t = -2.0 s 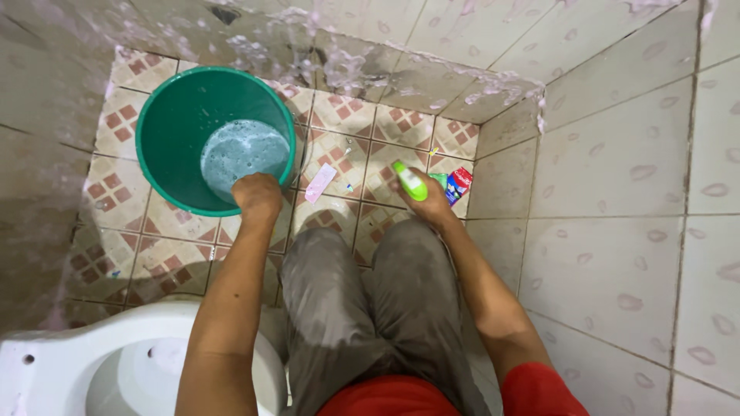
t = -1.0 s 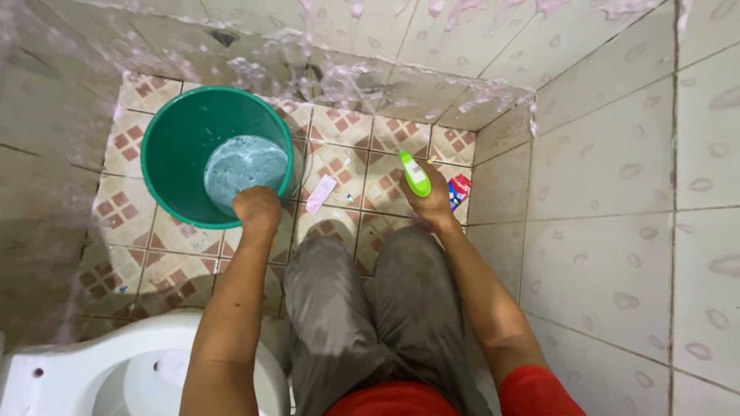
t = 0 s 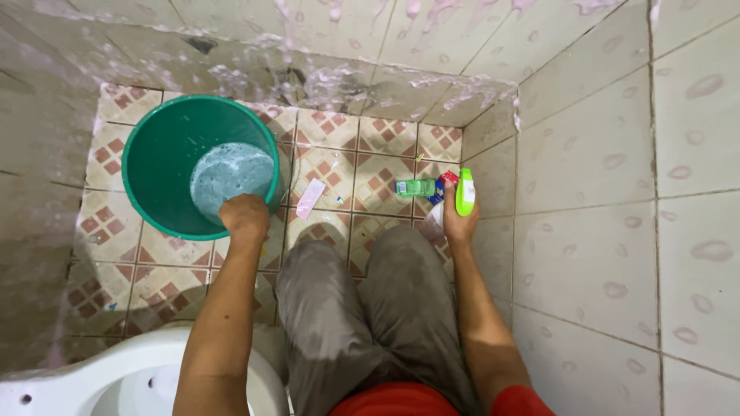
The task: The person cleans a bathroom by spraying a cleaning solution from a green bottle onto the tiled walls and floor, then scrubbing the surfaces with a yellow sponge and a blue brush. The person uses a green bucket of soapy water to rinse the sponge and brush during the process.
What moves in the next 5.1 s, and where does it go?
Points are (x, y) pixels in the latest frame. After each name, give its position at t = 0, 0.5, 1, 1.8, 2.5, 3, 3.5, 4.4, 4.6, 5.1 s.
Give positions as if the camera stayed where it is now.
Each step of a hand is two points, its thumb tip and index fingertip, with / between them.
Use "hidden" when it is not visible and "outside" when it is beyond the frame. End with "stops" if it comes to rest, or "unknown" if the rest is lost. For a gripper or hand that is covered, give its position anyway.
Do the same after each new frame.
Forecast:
spray bottle with green trigger head: (451, 206) (450, 207) (427, 192) (398, 182) (389, 191) (407, 195) (427, 200) (442, 185) stops
yellow sponge: hidden hidden hidden (387, 243) (383, 251) (397, 254) (406, 256) (411, 242) stops
left hand: (258, 223)/(255, 216) (257, 214)/(256, 212) (255, 211)/(253, 211) (410, 209)/(386, 183) (402, 224)/(383, 204) (416, 229)/(404, 210) (430, 233)/(417, 209) (439, 213)/(424, 192) stops
right hand: (445, 183)/(449, 183) (441, 188)/(447, 184) (410, 180)/(423, 162) (378, 175)/(395, 149) (370, 183)/(387, 173) (390, 186)/(401, 163) (412, 187)/(424, 183) (433, 166)/(444, 165) stops

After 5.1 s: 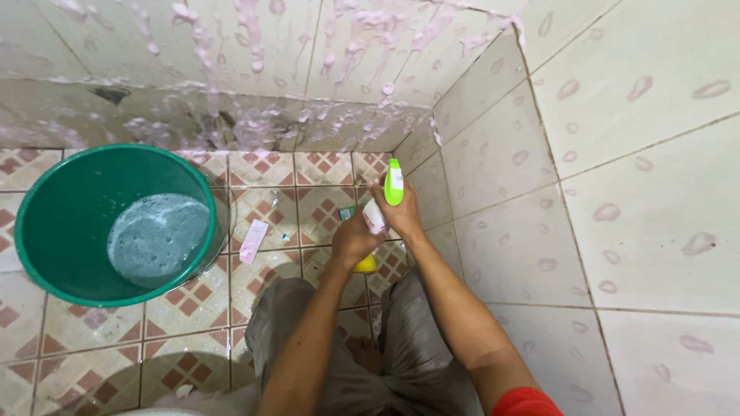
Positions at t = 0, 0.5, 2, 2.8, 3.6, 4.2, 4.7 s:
spray bottle with green trigger head: (385, 201) (380, 188) (362, 153) (264, 181) (78, 371) (133, 360) (90, 342)
yellow sponge: (364, 263) (363, 248) (334, 228) (299, 211) (306, 199) stops
left hand: (387, 232)/(368, 216) (378, 209)/(361, 187) (353, 198)/(331, 157) (272, 160)/(227, 156) (46, 350)/(4, 380) (113, 337)/(82, 357) (76, 313)/(50, 330)
right hand: (371, 185)/(382, 181) (368, 174)/(378, 164) (348, 182)/(356, 163) (296, 205)/(284, 210) (310, 201)/(303, 193) (307, 197)/(304, 186) (311, 196)/(309, 185)

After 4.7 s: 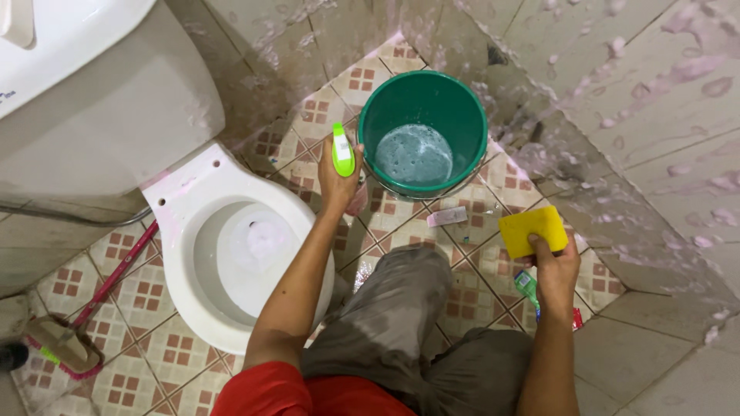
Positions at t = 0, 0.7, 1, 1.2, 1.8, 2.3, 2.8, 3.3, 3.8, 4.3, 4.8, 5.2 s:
spray bottle with green trigger head: (348, 168) (342, 128) (350, 116) (357, 109) (361, 53) outside (462, 75) (710, 275) outside outside outside outside
yellow sponge: (533, 232) (532, 231) (533, 231) (534, 232) (536, 232) (534, 232) (537, 232) (528, 270) (550, 295) (523, 284) (481, 378) outside
left hand: (361, 149)/(346, 144) (360, 101)/(345, 104) (369, 89)/(356, 90) (379, 79)/(364, 81) (387, 17)/(368, 20) outside (508, 67)/(510, 33) outside outside outside outside outside
right hand: (534, 236)/(542, 229) (535, 235)/(541, 231) (537, 236)/(543, 233) (538, 236)/(543, 233) (538, 236)/(543, 235) (537, 239)/(544, 232) (537, 236)/(555, 222) (542, 272)/(555, 265) (553, 281)/(567, 276) (540, 273)/(553, 264) (470, 300)/(486, 300) outside

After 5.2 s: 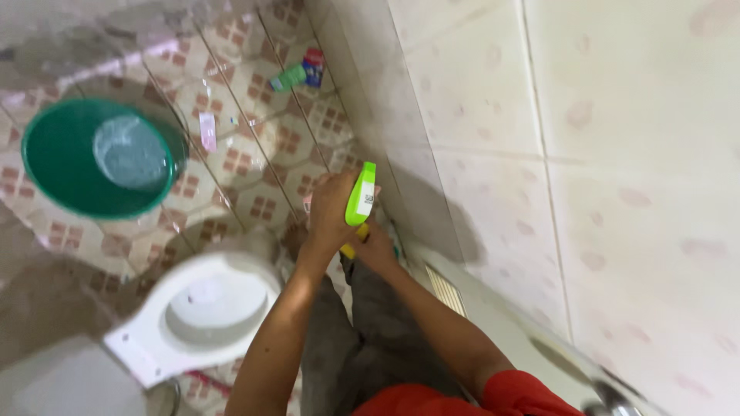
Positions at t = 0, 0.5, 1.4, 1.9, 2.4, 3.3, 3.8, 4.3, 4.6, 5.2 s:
spray bottle with green trigger head: (347, 199) (380, 303) (341, 330) (341, 331) (332, 338) (345, 330) (352, 308) (347, 285) (347, 273) (335, 253)
yellow sponge: (354, 242) (375, 278) (405, 328) (405, 330) (402, 335) (406, 336) (411, 334) (417, 330) (418, 328) (419, 323)
left hand: (379, 192)/(367, 174) (409, 306)/(409, 295) (368, 326)/(366, 320) (363, 329)/(366, 322) (363, 334)/(357, 329) (367, 324)/(364, 320) (370, 303)/(363, 290) (361, 279)/(356, 269) (360, 267)/(353, 258) (346, 247)/(336, 241)
right hand: (349, 237)/(359, 218) (405, 294)/(412, 281) (407, 331)/(414, 322) (406, 333)/(414, 325) (403, 337)/(410, 330) (406, 338)/(413, 333) (413, 336)/(419, 329) (418, 333)/(424, 327) (419, 331)/(425, 325) (420, 326)/(426, 320)

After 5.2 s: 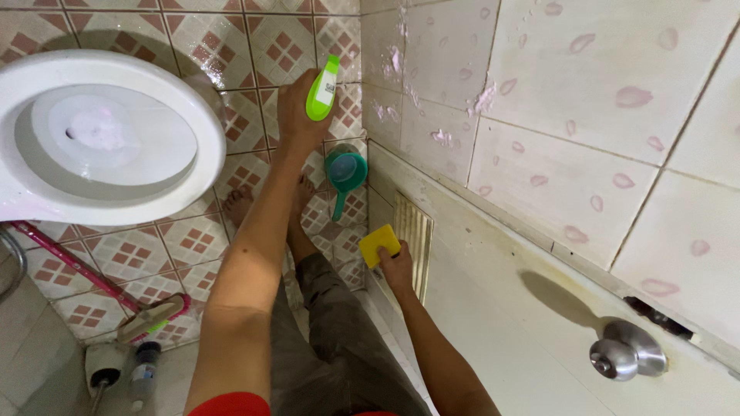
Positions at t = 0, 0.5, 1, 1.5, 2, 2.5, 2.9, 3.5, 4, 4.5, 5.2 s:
spray bottle with green trigger head: (319, 96) (316, 63) (314, 79) (318, 115) (318, 182) (313, 207) (310, 222) (310, 241) (303, 246) stops
yellow sponge: (379, 245) (379, 243) (377, 244) (376, 247) (372, 250) (366, 252) (363, 256) (365, 263) (377, 268) (381, 268) (383, 269)
left hand: (338, 92)/(326, 77) (338, 64)/(323, 33) (339, 79)/(326, 68) (338, 115)/(328, 97) (342, 183)/(342, 154) (336, 207)/(334, 187) (333, 219)/(332, 206) (338, 239)/(334, 232) stops
right hand: (380, 247)/(387, 244) (381, 245)/(387, 242) (378, 246)/(385, 242) (377, 249)/(383, 245) (373, 251)/(380, 250) (367, 256)/(375, 252) (365, 259)/(371, 258) (366, 267)/(372, 265) (377, 272)/(384, 270) (382, 271)/(388, 265) (383, 273)/(391, 265)

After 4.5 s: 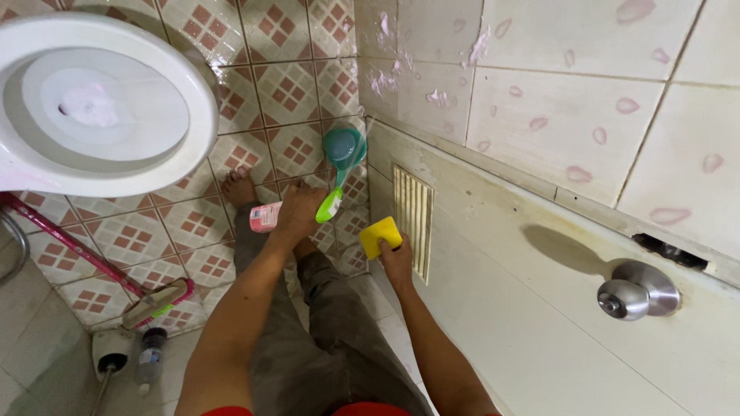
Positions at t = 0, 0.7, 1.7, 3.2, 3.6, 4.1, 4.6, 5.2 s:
spray bottle with green trigger head: (296, 213) (300, 213) (353, 185) (453, 180) (454, 190) (324, 270) outside outside
yellow sponge: (380, 237) (382, 239) (384, 242) (419, 258) (428, 271) (433, 273) (388, 211) (288, 51)
left hand: (327, 208)/(326, 200) (330, 206)/(328, 200) (374, 178)/(370, 161) (489, 180)/(487, 151) (499, 187)/(495, 155) (380, 264)/(306, 214) outside outside
right hand: (382, 239)/(388, 235) (383, 241)/(391, 235) (386, 245)/(392, 240) (422, 258)/(431, 254) (429, 269)/(435, 264) (425, 267)/(429, 277) (375, 206)/(387, 201) (269, 54)/(273, 44)

